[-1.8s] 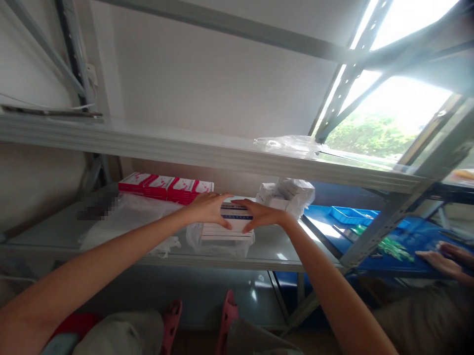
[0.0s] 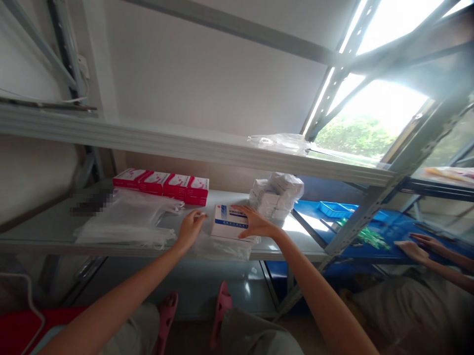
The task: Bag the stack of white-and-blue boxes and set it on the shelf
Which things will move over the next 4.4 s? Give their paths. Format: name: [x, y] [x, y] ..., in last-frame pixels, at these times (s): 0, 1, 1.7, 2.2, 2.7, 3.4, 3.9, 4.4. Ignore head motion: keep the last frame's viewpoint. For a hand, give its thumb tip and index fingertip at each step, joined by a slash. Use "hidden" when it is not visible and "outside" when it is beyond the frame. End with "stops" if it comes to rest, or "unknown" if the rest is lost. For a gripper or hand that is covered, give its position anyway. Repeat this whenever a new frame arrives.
stack of white-and-blue boxes: [230, 223] [208, 231] stops
clear plastic bag: [221, 245] [211, 247] [211, 239] [211, 225] [211, 223] [206, 227] stops
left hand: [203, 215]/[205, 218] [199, 216]/[195, 212] [193, 211]/[195, 217] [190, 197]/[191, 201] [193, 192]/[192, 194] [215, 202]/[215, 203] [202, 198]/[204, 202] [202, 201]/[202, 206]
right hand: [238, 240]/[231, 206] [218, 247]/[213, 214] [242, 242]/[241, 246] [249, 211]/[248, 212] [245, 202]/[247, 207] [204, 201]/[208, 206] [213, 196]/[206, 210] [214, 200]/[206, 213]

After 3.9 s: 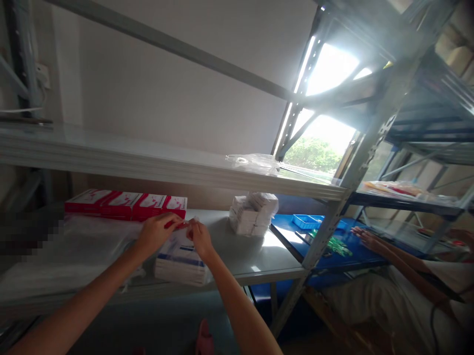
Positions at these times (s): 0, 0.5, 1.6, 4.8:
stack of white-and-blue boxes: [182, 260] [182, 260] [182, 260] [254, 206]
clear plastic bag: [182, 254] [184, 258] [182, 256] [254, 205]
left hand: [178, 222]/[180, 226] [178, 226]/[178, 231] [185, 233]/[188, 233] [251, 208]/[245, 202]
right hand: [191, 218]/[183, 234] [192, 223]/[182, 238] [190, 240]/[189, 238] [258, 208]/[264, 202]

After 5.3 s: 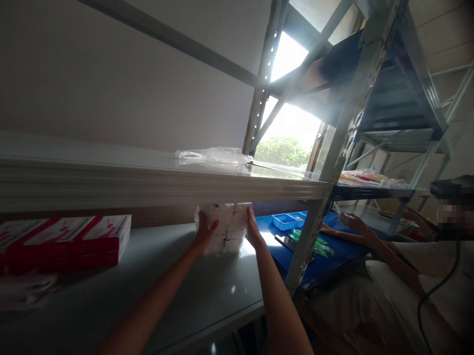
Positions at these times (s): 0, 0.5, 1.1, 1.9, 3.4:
stack of white-and-blue boxes: [220, 217] [218, 218] [195, 226] stops
clear plastic bag: [220, 215] [218, 216] [193, 224] stops
left hand: [217, 218]/[201, 210] [215, 220]/[200, 210] outside unknown

